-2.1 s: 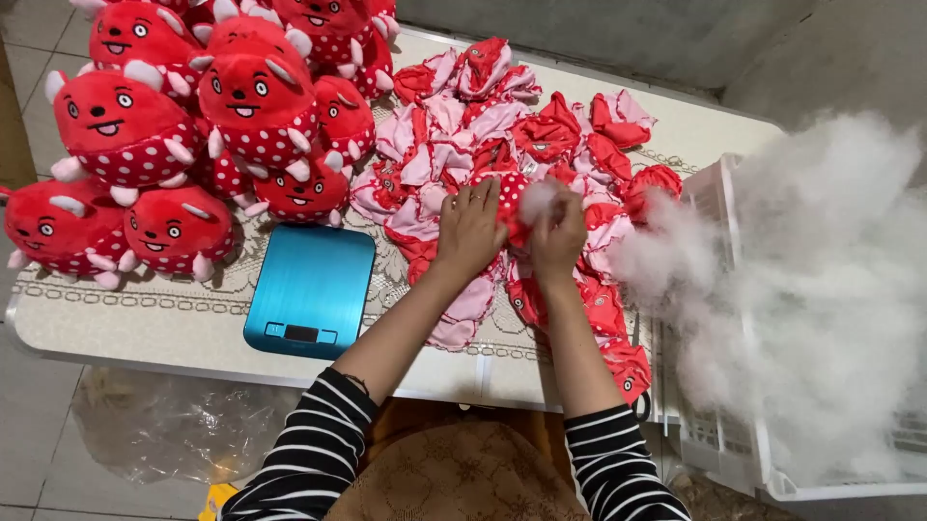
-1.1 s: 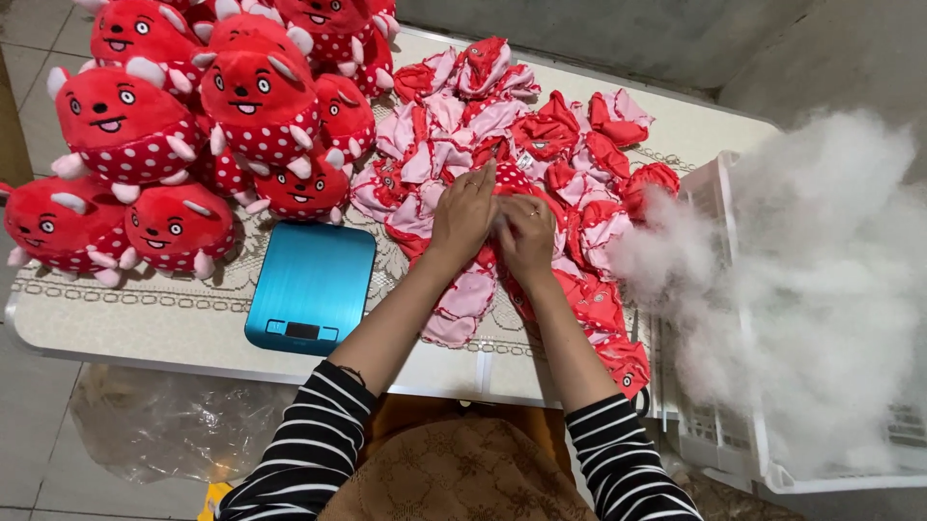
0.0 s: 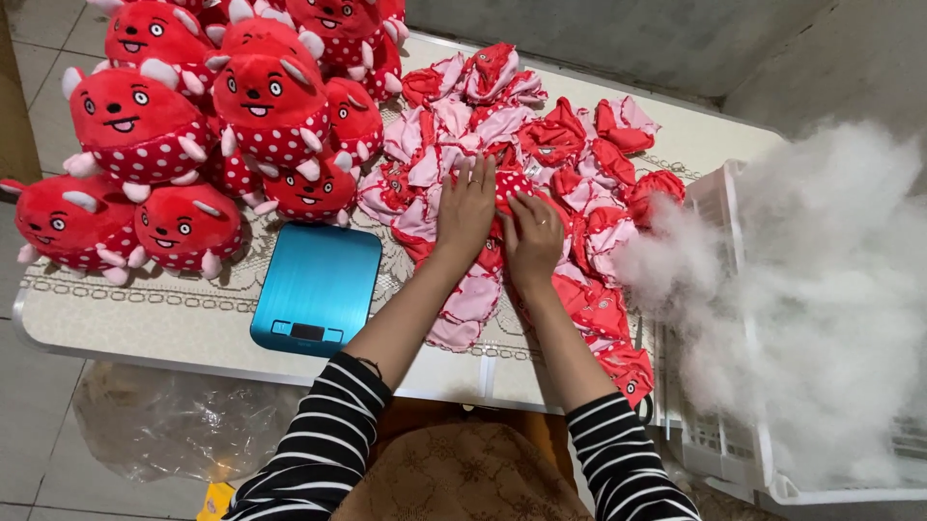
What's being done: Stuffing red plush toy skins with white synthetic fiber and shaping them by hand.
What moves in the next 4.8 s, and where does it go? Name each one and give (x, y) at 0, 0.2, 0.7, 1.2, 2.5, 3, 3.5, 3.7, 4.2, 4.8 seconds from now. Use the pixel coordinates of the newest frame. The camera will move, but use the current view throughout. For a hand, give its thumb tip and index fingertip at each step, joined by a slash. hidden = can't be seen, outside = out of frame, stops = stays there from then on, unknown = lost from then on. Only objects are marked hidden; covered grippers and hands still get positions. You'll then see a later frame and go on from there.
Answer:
red polka-dot plush toy skin: (507, 200) (505, 199) (496, 197) (505, 203) (502, 213) (495, 218) (497, 215) (497, 216) (508, 210) (502, 217)
left hand: (483, 193)/(493, 157) (493, 199)/(498, 160) (498, 236)/(513, 189) (488, 211)/(505, 182) (485, 220)/(499, 205) (482, 207)/(491, 183) (489, 222)/(497, 215) (488, 208)/(498, 190) (498, 214)/(509, 190) (488, 206)/(496, 186)
right hand: (504, 212)/(509, 199) (498, 200)/(507, 179) (493, 203)/(512, 170) (513, 203)/(513, 194) (516, 194)/(506, 166) (509, 207)/(497, 172) (502, 183)/(494, 156) (501, 211)/(489, 164) (518, 180)/(510, 148) (514, 217)/(493, 174)

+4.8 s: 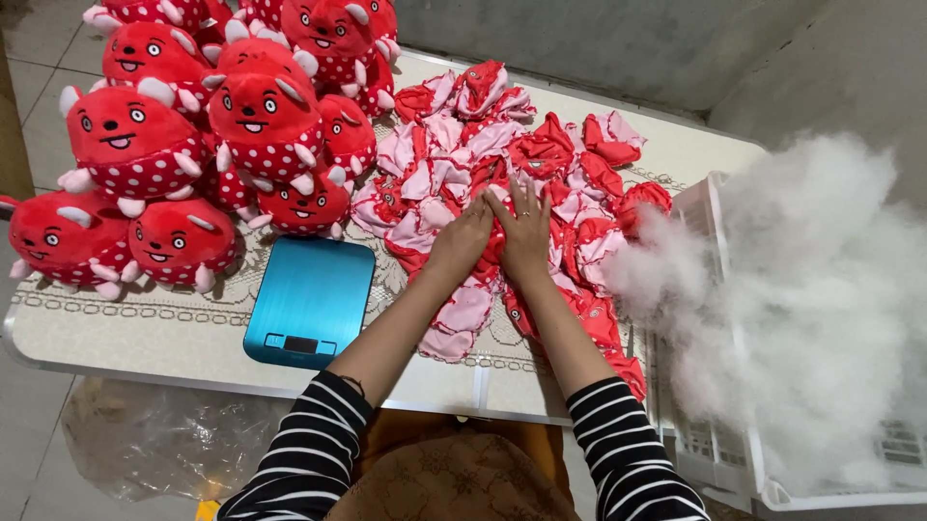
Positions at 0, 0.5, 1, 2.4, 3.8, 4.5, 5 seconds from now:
red polka-dot plush toy skin: (495, 232) (499, 223) (498, 232) (477, 217) (484, 215) stops
left hand: (481, 221)/(489, 202) (496, 232)/(502, 216) (486, 222)/(499, 200) (499, 226)/(508, 202) (469, 227)/(481, 205) (484, 249)/(505, 217) (475, 236)/(493, 222)
right hand: (507, 231)/(486, 190) (499, 217)/(488, 181) (504, 229)/(496, 187) (505, 211)/(505, 193) (475, 248)/(489, 214) (491, 245)/(499, 230) (502, 235)/(498, 216)

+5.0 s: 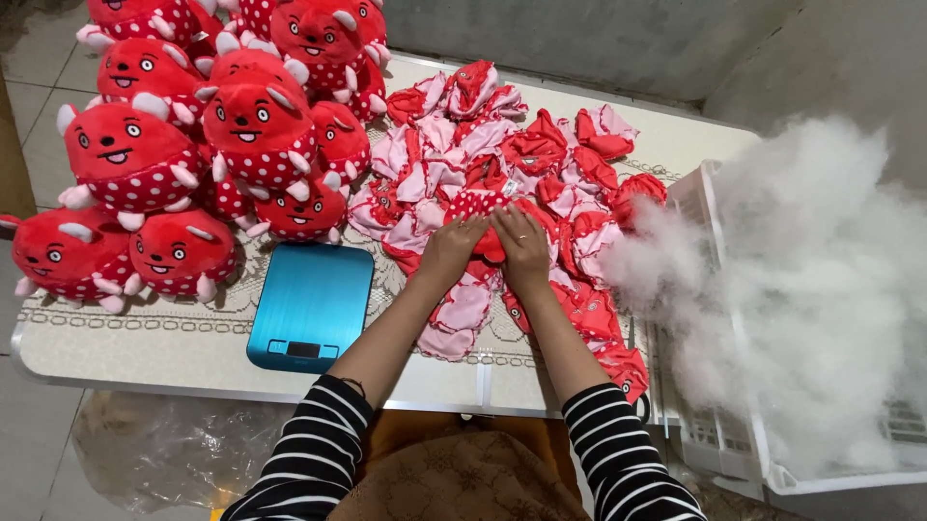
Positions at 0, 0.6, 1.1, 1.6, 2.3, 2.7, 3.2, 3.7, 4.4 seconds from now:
tuft of white fiber: hidden hidden hidden (621, 263) (608, 255) (581, 239) (545, 218) (508, 195) (496, 209)
left hand: (470, 237)/(486, 221) (471, 248)/(484, 225) (561, 241)/(577, 217) (605, 267)/(627, 235) (603, 237)/(610, 227) (580, 224)/(582, 217) (531, 205)/(542, 165) (484, 236)/(488, 189) (477, 206)/(484, 188)
right hand: (496, 233)/(491, 216) (499, 243)/(494, 230) (581, 249)/(589, 211) (619, 266)/(630, 250) (616, 251)/(615, 247) (631, 262)/(647, 242) (535, 221)/(549, 182) (505, 209)/(496, 192) (479, 226)/(484, 207)

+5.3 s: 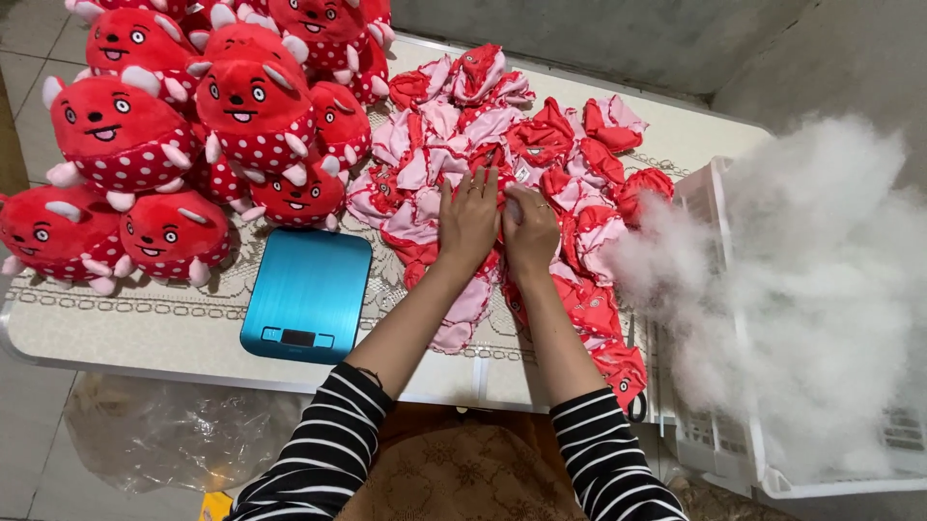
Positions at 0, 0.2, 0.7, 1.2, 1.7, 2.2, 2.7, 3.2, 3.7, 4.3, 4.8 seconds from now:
left hand: (495, 207)/(495, 170) (486, 199)/(485, 165) (493, 197)/(494, 165) (494, 202)/(493, 168) (488, 200)/(487, 168) (470, 242)/(500, 176) (488, 215)/(499, 191) (480, 203)/(497, 173) (486, 222)/(498, 211) (481, 209)/(493, 186) (483, 207)/(502, 178)
right hand: (509, 204)/(507, 192) (501, 206)/(502, 179) (497, 205)/(497, 185) (504, 203)/(505, 174) (494, 195)/(501, 170) (501, 199)/(500, 170) (504, 206)/(501, 162) (511, 212)/(501, 175) (511, 207)/(503, 178) (497, 204)/(502, 169) (513, 229)/(509, 164)

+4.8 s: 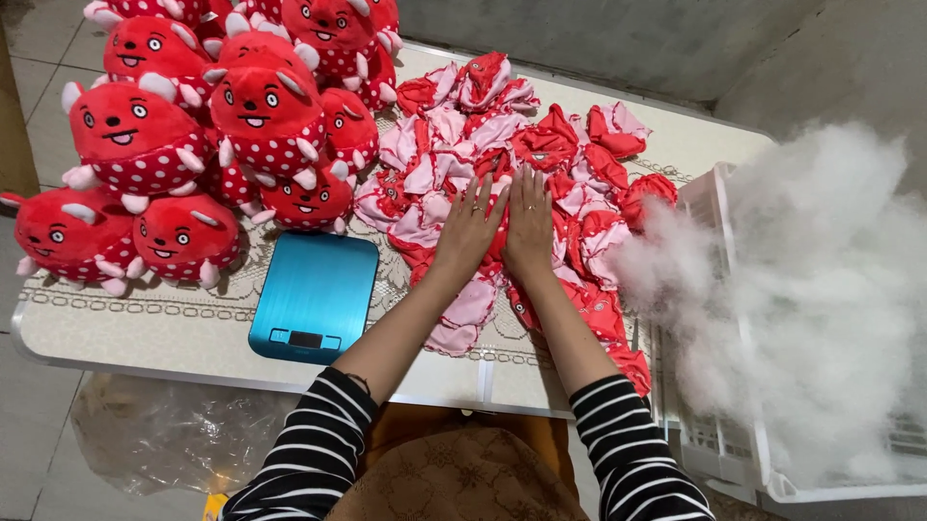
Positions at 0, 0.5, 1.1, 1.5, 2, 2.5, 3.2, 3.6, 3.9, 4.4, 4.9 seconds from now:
red polka-dot plush toy skin: (500, 224) (500, 220) (494, 215) (497, 201) stops
left hand: (488, 214)/(507, 185) (489, 229)/(502, 213) (486, 215)/(498, 194) (464, 210)/(483, 181) (493, 237)/(512, 198) (485, 226)/(494, 216) (483, 227)/(491, 214) (482, 221)/(491, 204) (486, 234)/(492, 204) (491, 239)/(496, 207) (485, 226)/(493, 201)
right hand: (517, 235)/(514, 171) (506, 199)/(516, 206) (506, 232)/(502, 198) (488, 230)/(502, 194) (510, 224)/(506, 213) (501, 229)/(500, 211) (504, 224)/(498, 210) (503, 224)/(501, 214) (500, 221)/(497, 217) (502, 226)/(506, 222) (492, 229)/(499, 223)

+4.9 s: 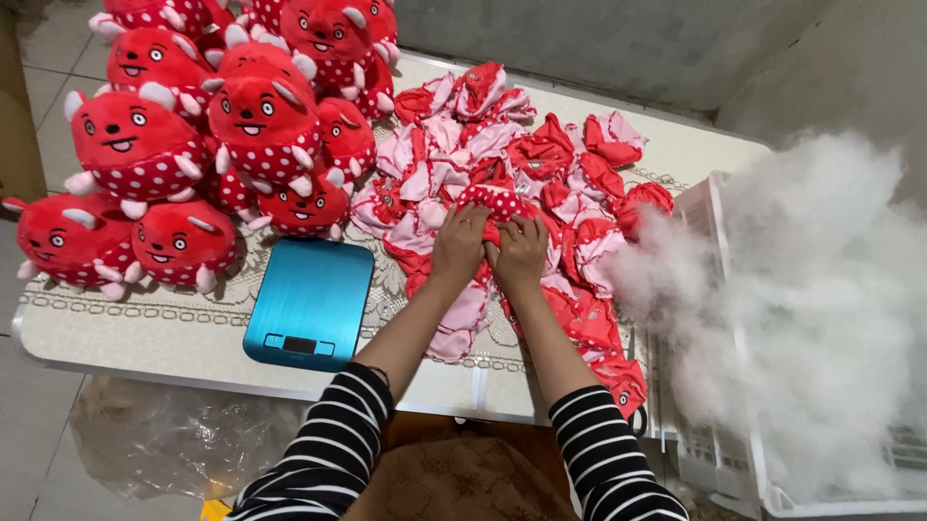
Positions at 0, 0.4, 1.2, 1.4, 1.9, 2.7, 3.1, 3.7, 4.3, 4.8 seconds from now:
tuft of white fiber: hidden hidden hidden hidden hidden hidden (635, 265) (637, 261) (580, 235) (514, 219)
left hand: (482, 234)/(490, 209) (486, 224)/(496, 202) (487, 232)/(493, 211) (491, 225)/(500, 213) (486, 229)/(492, 216) (568, 242)/(583, 220) (621, 277)/(643, 241) (634, 261)/(660, 240) (558, 214)/(574, 192) (503, 229)/(504, 183)
right hand: (489, 237)/(496, 231) (494, 233)/(498, 216) (497, 237)/(496, 220) (499, 236)/(499, 205) (496, 235)/(498, 212) (571, 242)/(579, 225) (630, 285)/(648, 249) (621, 253)/(629, 239) (584, 247)/(603, 213) (518, 221)/(520, 200)

